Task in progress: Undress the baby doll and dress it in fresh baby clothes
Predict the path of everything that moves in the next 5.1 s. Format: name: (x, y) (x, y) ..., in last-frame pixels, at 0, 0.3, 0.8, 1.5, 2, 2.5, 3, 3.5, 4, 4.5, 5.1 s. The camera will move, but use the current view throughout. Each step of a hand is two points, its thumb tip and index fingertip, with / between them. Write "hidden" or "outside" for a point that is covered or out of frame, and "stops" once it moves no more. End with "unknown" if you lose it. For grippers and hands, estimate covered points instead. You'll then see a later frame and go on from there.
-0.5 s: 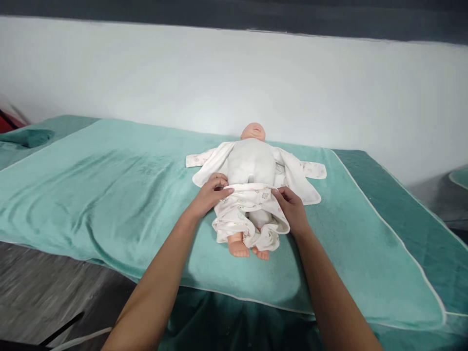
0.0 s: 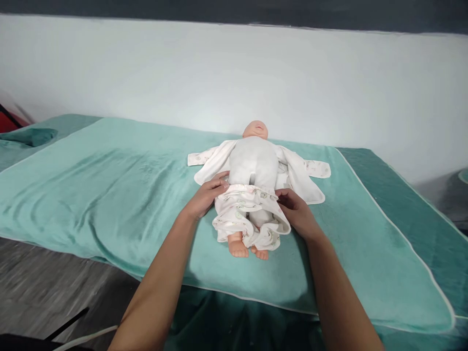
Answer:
white patterned baby pants: (248, 212) (249, 214) (253, 218) (251, 212) (250, 212) (249, 210) (247, 206) (246, 205) (246, 202) (245, 197) (244, 197)
left hand: (231, 186)/(230, 190) (227, 196)/(231, 193) (231, 210)/(232, 201) (230, 200)/(230, 196) (231, 201)/(230, 196) (227, 188)/(223, 187) (228, 179)/(223, 179) (234, 180)/(230, 181) (233, 176)/(229, 178) (230, 161)/(227, 164) (232, 163)/(231, 165)
right hand: (272, 203)/(274, 197) (271, 204)/(275, 203) (268, 206)/(273, 199) (263, 206)/(259, 202) (261, 213)/(257, 207) (268, 201)/(260, 198) (280, 191)/(277, 187) (278, 182)/(272, 179) (275, 183)/(275, 180) (278, 169)/(278, 173) (276, 171)/(276, 177)

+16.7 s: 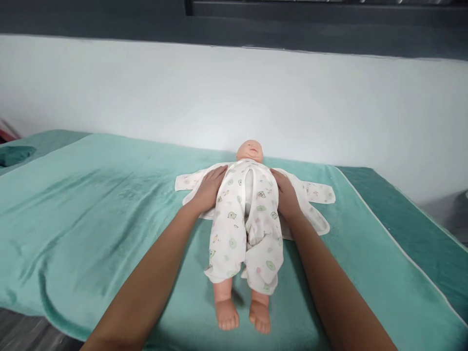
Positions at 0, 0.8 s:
left hand: (228, 187)/(233, 169) (232, 192)/(234, 187)
right hand: (270, 182)/(263, 173) (264, 193)/(263, 193)

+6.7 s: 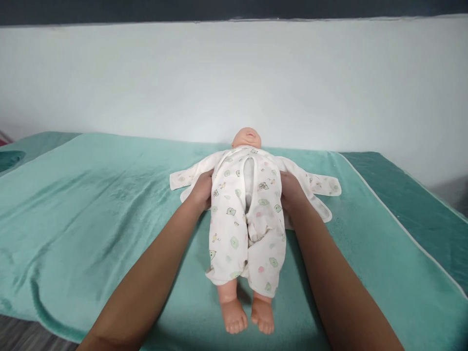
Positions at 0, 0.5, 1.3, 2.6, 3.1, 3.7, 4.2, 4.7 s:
right hand: (269, 171)/(265, 174) (266, 157)/(265, 157) (260, 153)/(261, 157) (285, 274)/(279, 253) (229, 298)/(219, 288) (230, 291)/(217, 289) (240, 278)/(223, 272) (245, 314)/(228, 310)

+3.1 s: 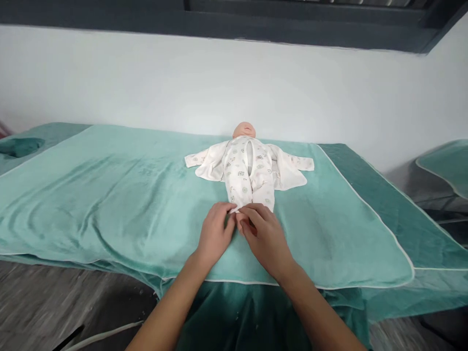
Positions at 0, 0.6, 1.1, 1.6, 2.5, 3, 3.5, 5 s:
white patterned baby pants: (247, 175) (246, 174) (246, 172) (246, 178) (247, 177) (250, 176) (250, 178) (246, 192)
left hand: (233, 213)/(237, 207) (236, 217)/(238, 207) (233, 212)/(236, 206) (225, 229)/(225, 220) (245, 229)/(252, 218) (262, 217)/(261, 210) (253, 228)/(257, 226) (233, 142)/(237, 140)
right hand: (244, 218)/(238, 213) (245, 213)/(238, 211) (249, 211)/(239, 207) (254, 227)/(244, 224) (273, 225)/(269, 213) (277, 219)/(273, 218) (276, 230)/(272, 229) (262, 145)/(258, 141)

